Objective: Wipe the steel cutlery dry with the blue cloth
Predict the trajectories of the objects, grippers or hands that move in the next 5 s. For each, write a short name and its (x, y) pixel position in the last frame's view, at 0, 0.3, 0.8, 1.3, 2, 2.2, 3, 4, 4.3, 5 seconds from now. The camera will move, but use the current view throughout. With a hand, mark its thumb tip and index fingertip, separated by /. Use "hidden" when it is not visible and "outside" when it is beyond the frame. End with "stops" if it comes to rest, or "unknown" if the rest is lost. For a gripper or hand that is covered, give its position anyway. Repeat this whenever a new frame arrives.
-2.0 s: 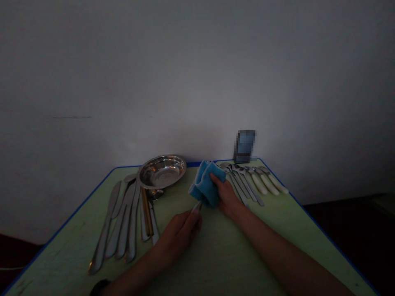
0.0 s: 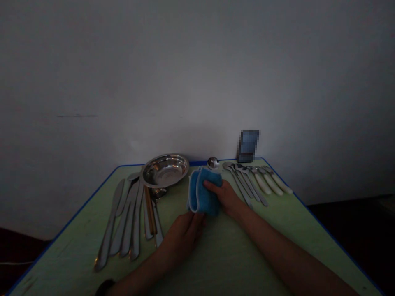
blue cloth: (204, 192) (210, 181) (212, 182) (208, 184) (210, 183) (210, 183) (208, 187) (210, 186) (211, 184) (210, 187)
steel spoon: (206, 188) (205, 203) (205, 204) (203, 208) (207, 208) (206, 207) (206, 214) (201, 207) (203, 205) (201, 208)
left hand: (203, 211)/(205, 228) (208, 217)/(205, 238) (204, 219)/(199, 241) (205, 218)/(200, 240) (206, 228)/(200, 250) (204, 223)/(200, 246) (210, 227)/(205, 247) (203, 214)/(201, 227) (205, 226)/(201, 230) (204, 213)/(201, 231)
right hand: (206, 182)/(203, 182) (215, 173)/(213, 174) (217, 172)/(216, 169) (212, 176)/(210, 174) (215, 172)/(212, 172) (215, 173)/(213, 174) (211, 177)/(209, 176) (215, 175)/(214, 172) (219, 171)/(215, 172) (214, 175)/(211, 174)

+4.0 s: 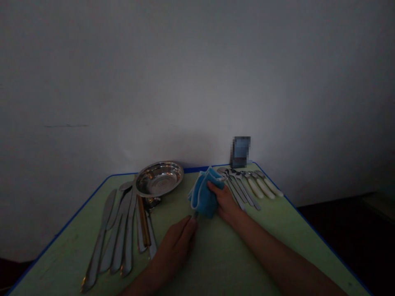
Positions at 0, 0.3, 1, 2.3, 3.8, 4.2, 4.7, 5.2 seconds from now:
blue cloth: (204, 192) (205, 190) (204, 194) (206, 189) (207, 186) stops
steel spoon: (196, 215) (197, 212) (195, 216) (201, 212) (201, 207) stops
left hand: (197, 221)/(196, 235) (200, 234)/(196, 238) (198, 220)/(196, 239) (200, 226)/(201, 241) (198, 225)/(200, 222) (199, 221)/(197, 225) (199, 215)/(197, 207) (198, 217)/(198, 206)
right hand: (209, 182)/(208, 179) (213, 177)/(209, 179) (207, 182)/(205, 180) (213, 177)/(208, 177) (216, 174)/(214, 174) (217, 173)/(213, 172) (220, 172)/(214, 172) (215, 174)/(214, 173)

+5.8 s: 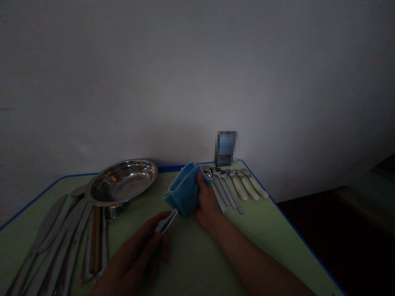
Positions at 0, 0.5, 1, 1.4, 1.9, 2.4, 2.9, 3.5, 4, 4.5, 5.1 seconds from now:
blue cloth: (185, 191) (182, 192) (184, 190) (185, 190) (183, 193) (184, 195) (179, 200) (181, 197) (181, 196) (183, 197) (183, 191)
steel spoon: (173, 215) (169, 217) (169, 214) (172, 216) (171, 220) (170, 229) (167, 232) (191, 233) (175, 232) (171, 228) (172, 224)
left hand: (163, 233)/(169, 217) (163, 230)/(167, 217) (152, 237)/(153, 230) (158, 245)/(162, 236) (165, 239)/(173, 235) (150, 265)/(157, 277) (162, 254)/(176, 257) (156, 269)/(166, 270) (172, 259)/(179, 257) (165, 254)/(168, 263) (165, 249)/(168, 259)
right hand: (201, 173)/(194, 173) (192, 177)/(189, 176) (202, 172)/(194, 174) (198, 174)/(192, 174) (194, 176)/(190, 176) (196, 176)/(190, 176) (187, 181)/(182, 182) (192, 178)/(186, 181) (190, 182)/(189, 180) (198, 175)/(188, 179) (197, 175)/(191, 177)

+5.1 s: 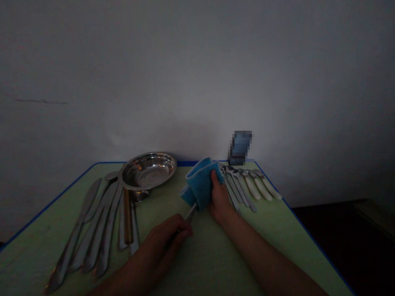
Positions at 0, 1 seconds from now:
blue cloth: (200, 183) (184, 205)
steel spoon: (193, 210) (190, 164)
left hand: (187, 231)/(189, 240) (150, 207)/(152, 214)
right hand: (214, 170)/(207, 171) (188, 182)/(184, 188)

